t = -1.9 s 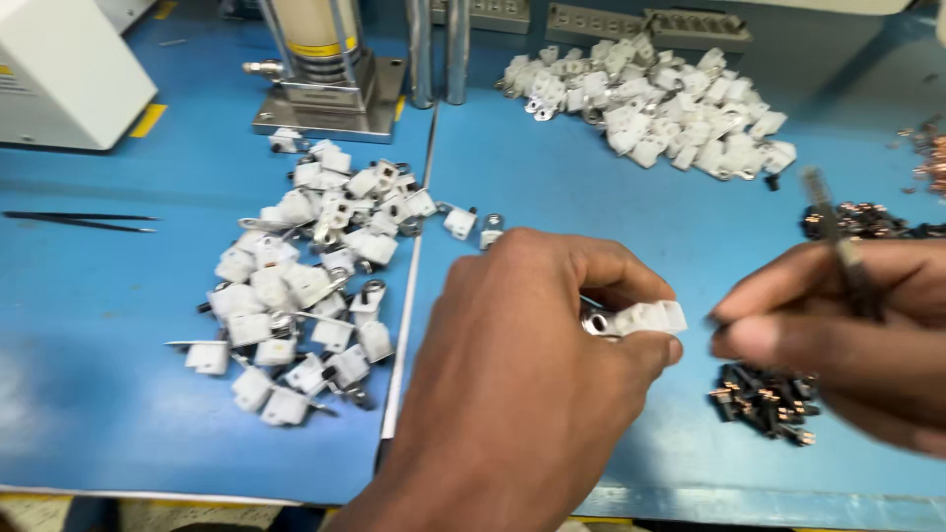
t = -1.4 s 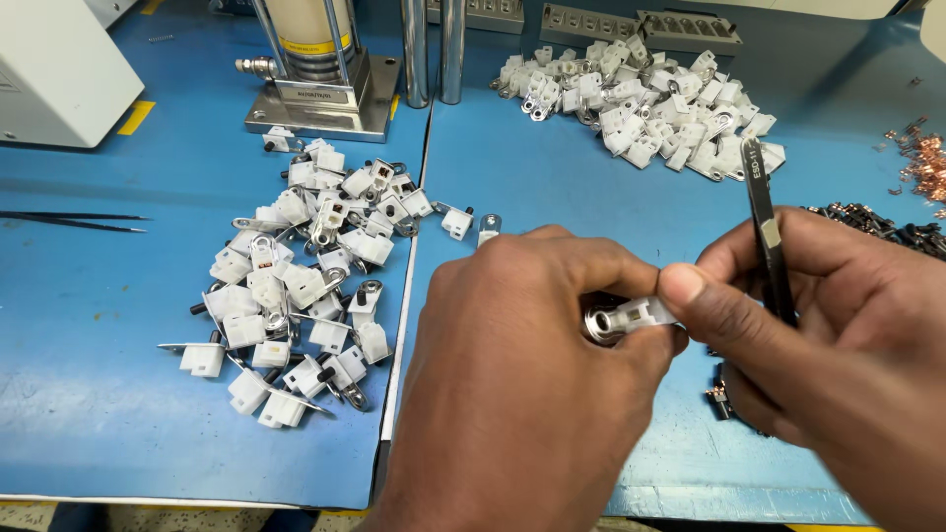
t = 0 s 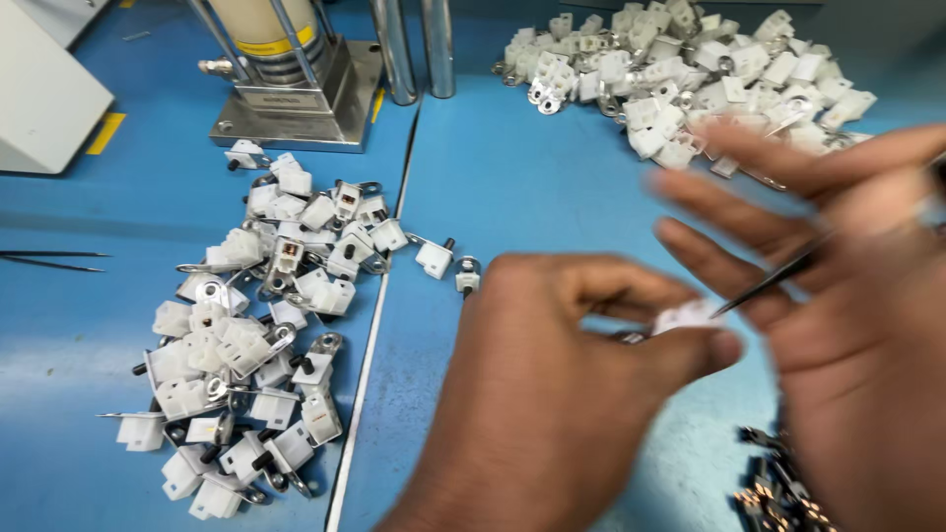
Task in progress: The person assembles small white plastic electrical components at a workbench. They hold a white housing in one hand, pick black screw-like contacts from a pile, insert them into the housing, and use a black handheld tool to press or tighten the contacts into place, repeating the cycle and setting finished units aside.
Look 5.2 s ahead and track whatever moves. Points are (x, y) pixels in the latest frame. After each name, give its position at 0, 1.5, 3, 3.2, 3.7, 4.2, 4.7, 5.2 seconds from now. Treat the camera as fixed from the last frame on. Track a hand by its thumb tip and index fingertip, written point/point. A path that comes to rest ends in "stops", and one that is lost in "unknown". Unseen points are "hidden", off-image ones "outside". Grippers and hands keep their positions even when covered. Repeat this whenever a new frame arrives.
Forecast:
black tweezers: (813, 254) outside (897, 272) (887, 134) (828, 279) (861, 314) (939, 279) outside
white plastic housing with metal tab: hidden (619, 434) (660, 379) (348, 308) hidden hidden hidden hidden
white plastic housing with metal tab: hidden hidden hidden hidden (719, 331) (654, 482) (739, 459) (701, 478)
black plunger with copper contact: hidden hidden hidden hidden hidden hidden (767, 360) (714, 467)
left hand: (699, 340)/(674, 313) (667, 495)/(646, 433) (670, 402)/(636, 375) (414, 322)/(396, 271) (800, 402)/(747, 337) outside/(670, 495) outside/(774, 466) outside/(744, 489)
right hand: (864, 207)/(800, 193) (760, 365)/(754, 334) (926, 232)/(913, 224) (818, 175)/(841, 153) (804, 356)/(807, 322) (815, 348)/(851, 353) (857, 395)/(821, 354) outside

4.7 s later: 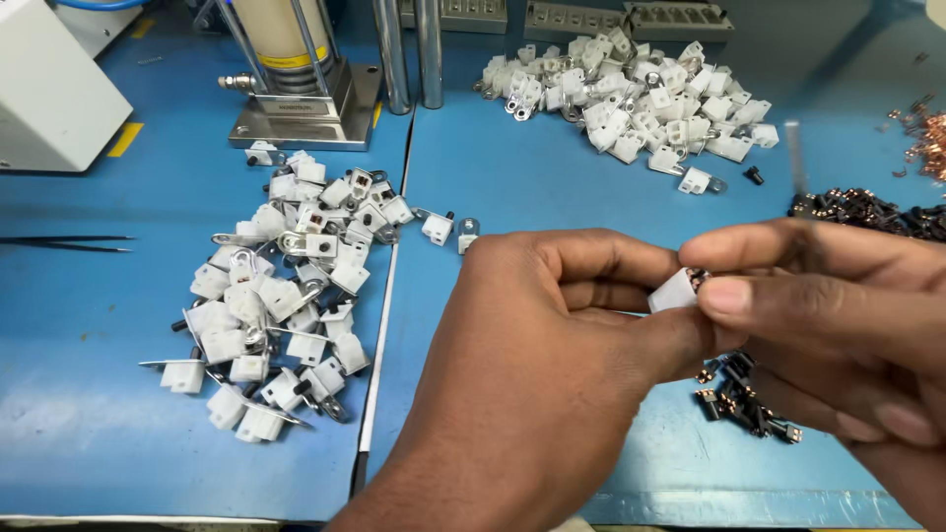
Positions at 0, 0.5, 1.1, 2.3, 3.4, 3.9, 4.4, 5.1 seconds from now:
black tweezers: (800, 199) (797, 144) (809, 128) (800, 235) (856, 161) (801, 176) (684, 221) (708, 231)
white plastic housing with metal tab: (676, 293) (651, 287) (447, 300) hidden hidden hidden hidden hidden
white plastic housing with metal tab: (696, 180) (696, 180) (696, 180) (670, 294) (643, 238) (673, 292) (643, 285) hidden
white plastic housing with metal tab: hidden hidden hidden (656, 160) (656, 160) (656, 160) (656, 160) (641, 276)
black plunger with copper contact: (698, 278) (658, 277) hidden hidden hidden hidden hidden hidden
black plunger with copper contact: hidden hidden hidden hidden (665, 214) (660, 279) hidden hidden
left hand: (714, 323)/(699, 302) (697, 315)/(679, 300) (477, 318)/(473, 310) (699, 324)/(684, 299) (640, 261)/(635, 253) (676, 330)/(662, 307) (661, 276)/(628, 282) (575, 273)/(545, 259)
right hand: (758, 287)/(735, 271) (870, 75)/(823, 69) (744, 169)/(741, 150) (771, 273)/(765, 265) (699, 227)/(718, 215) (855, 66)/(788, 84) (706, 150)/(659, 172) (694, 295)/(698, 260)

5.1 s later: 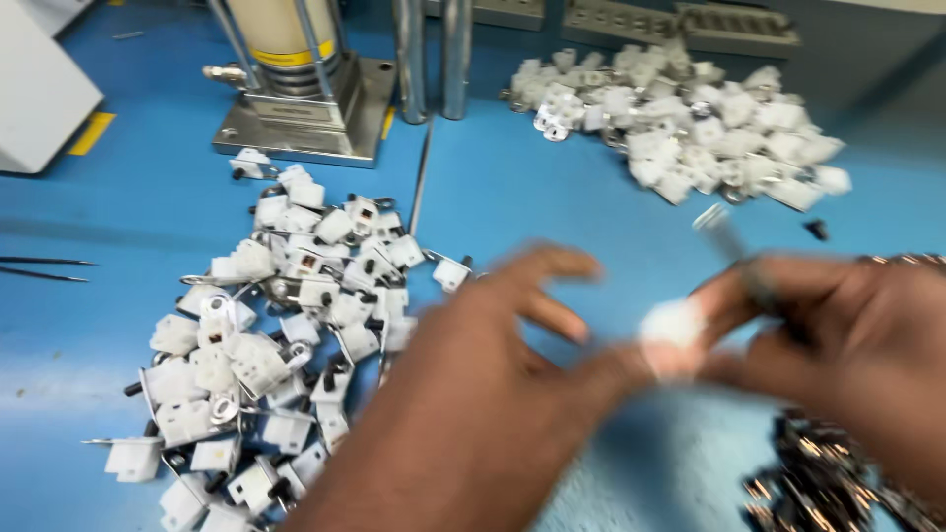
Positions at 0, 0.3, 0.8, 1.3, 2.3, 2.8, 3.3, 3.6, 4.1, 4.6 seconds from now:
black tweezers: (757, 284) (834, 437) (868, 404) outside (789, 456) (704, 170) (860, 464) outside (851, 425) outside
white plastic housing with metal tab: (673, 324) (642, 471) (730, 462) (826, 321) (702, 396) hidden hidden hidden hidden hidden
white plastic housing with metal tab: hidden hidden hidden hidden hidden hidden (668, 478) (714, 519) (702, 519) (786, 477)
black plunger with copper contact: hidden hidden (759, 411) (854, 262) hidden hidden hidden hidden hidden hidden
black plunger with copper contact: hidden hidden hidden hidden hidden hidden (756, 495) (753, 501) (739, 526) hidden
left hand: (621, 362)/(578, 326) (683, 516)/(646, 482) (807, 531)/(758, 478) (891, 352)/(837, 327) (751, 452)/(696, 413) (460, 281)/(436, 219) outside/(691, 485) outside/(722, 525) outside/(742, 503) outside/(761, 468)
right hand: (734, 357)/(740, 313) (766, 467)/(751, 419) (772, 415)/(756, 392) (888, 309)/(860, 273) unknown

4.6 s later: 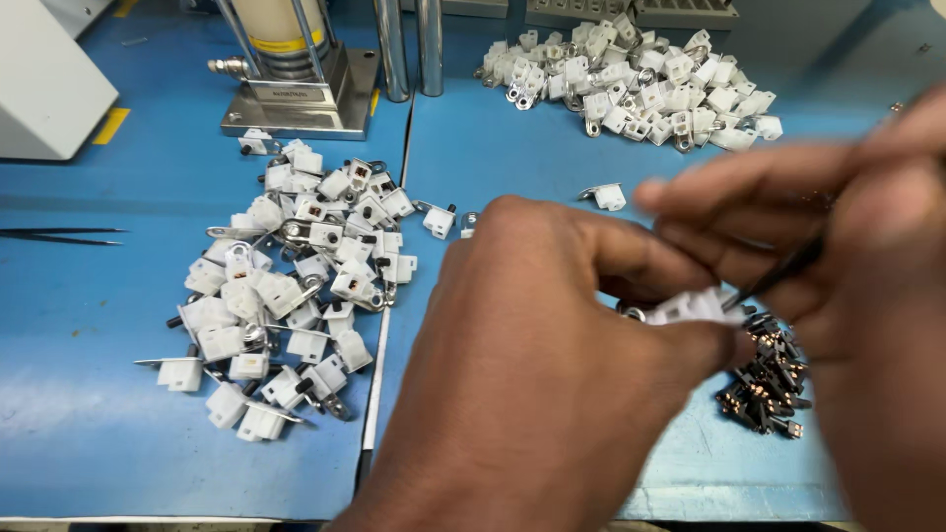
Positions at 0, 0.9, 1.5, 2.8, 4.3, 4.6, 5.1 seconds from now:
black tweezers: (798, 260) (726, 326) (781, 389) (839, 252) (683, 98) (650, 108) (758, 344)
white plastic housing with metal tab: (608, 197) (613, 338) (665, 362) (696, 323) (408, 294) hidden hidden
white plastic housing with metal tab: hidden hidden hidden hidden hidden (604, 142) (617, 332)
black plunger with copper contact: hidden hidden (723, 386) (733, 296) hidden hidden hidden
left hand: (721, 356)/(682, 313) (626, 345)/(614, 331) (697, 406)/(660, 372) (750, 365)/(732, 339) (444, 305)/(421, 298) (524, 193)/(493, 146) (630, 363)/(628, 338)
right hand: (846, 102)/(757, 116) (679, 362)/(687, 362) (738, 411)/(755, 391) (771, 304)/(744, 301) (648, 116)/(657, 108) (615, 181)/(634, 164) (698, 367)/(687, 345)

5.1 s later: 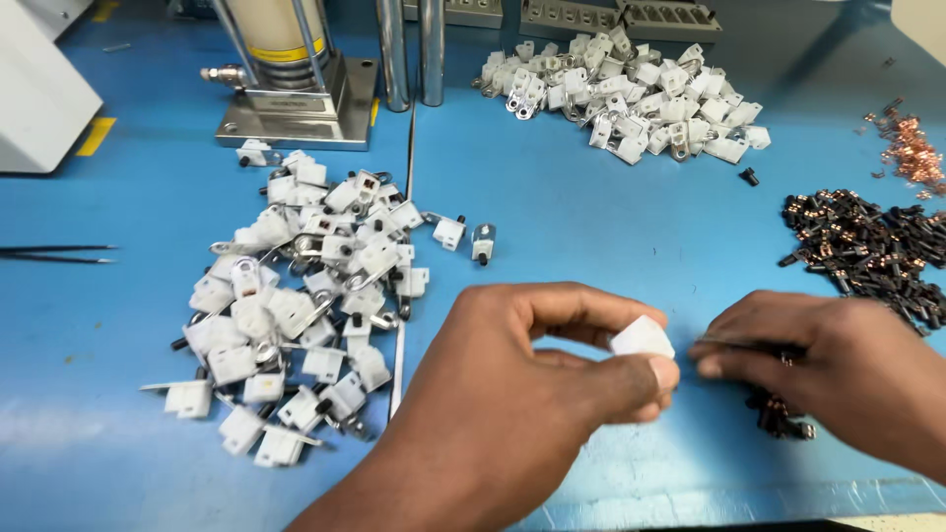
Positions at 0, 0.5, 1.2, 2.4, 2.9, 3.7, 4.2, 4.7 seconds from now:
black tweezers: (761, 346) (834, 227) (808, 208) (791, 194) (794, 167) (703, 185) (606, 123) (785, 327)
white plastic housing with metal tab: (641, 340) (670, 333) (698, 316) (637, 270) (664, 276) (601, 294) hidden hidden
white plastic housing with metal tab: hidden hidden hidden hidden hidden hidden (608, 139) (633, 342)
black plunger with copper contact: hidden (691, 309) (708, 307) (663, 264) (681, 267) hidden hidden hidden
left hand: (661, 370)/(650, 345) (717, 385)/(686, 337) (756, 346)/(702, 313) (664, 302)/(631, 266) (698, 323)/(670, 305) (622, 302)/(605, 295) (485, 236)/(463, 207) (659, 373)/(636, 332)
right hand: (704, 369)/(691, 348) (761, 293)/(748, 312) (917, 134)/(864, 121) (677, 291)/(696, 246) (869, 101)/(832, 79) (734, 106)/(696, 128) (618, 160)/(627, 129) (754, 379)/(758, 381)

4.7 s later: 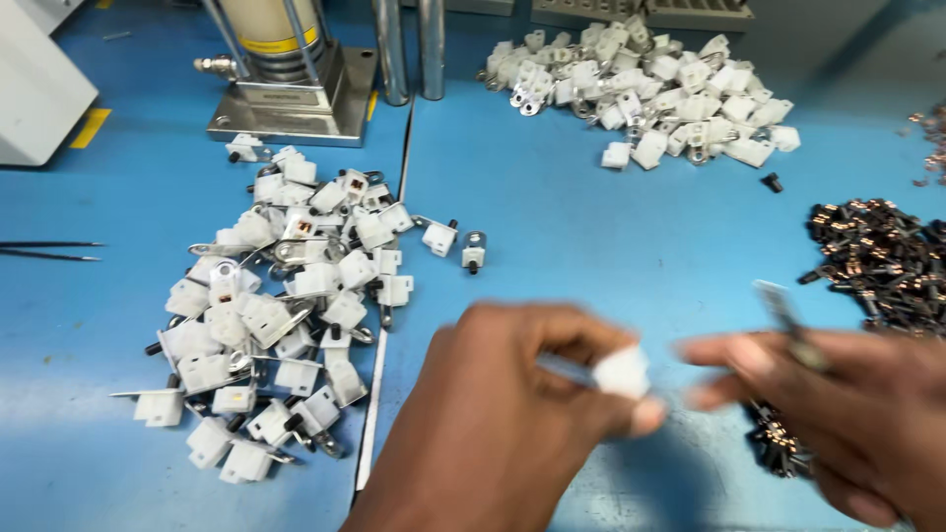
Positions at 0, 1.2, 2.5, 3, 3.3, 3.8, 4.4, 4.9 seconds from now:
black tweezers: (801, 344) (713, 259) (822, 227) (917, 216) (829, 90) (683, 234) (900, 209) (836, 257)
white plastic housing with metal tab: (621, 372) (605, 396) (674, 327) (793, 300) (591, 319) (434, 266) stops
white plastic housing with metal tab: (616, 155) (616, 155) (616, 155) (616, 155) (616, 155) (608, 275) (618, 297) (617, 336)
black plunger with copper contact: hidden hidden hidden hidden hidden hidden (667, 248) (637, 329)
left hand: (649, 406)/(629, 354) (653, 439)/(622, 408) (749, 375)/(699, 351) (852, 356)/(777, 333) (627, 337)/(594, 323) (665, 285)/(647, 259) (656, 343)/(625, 312) (666, 379)/(632, 346)
right hand: (764, 398)/(768, 399) (692, 296)/(698, 280) (770, 229)/(757, 230) outside/(809, 156) (745, 100)/(711, 100) (661, 260)/(657, 281) (706, 219)/(686, 235) (783, 204)/(767, 193)

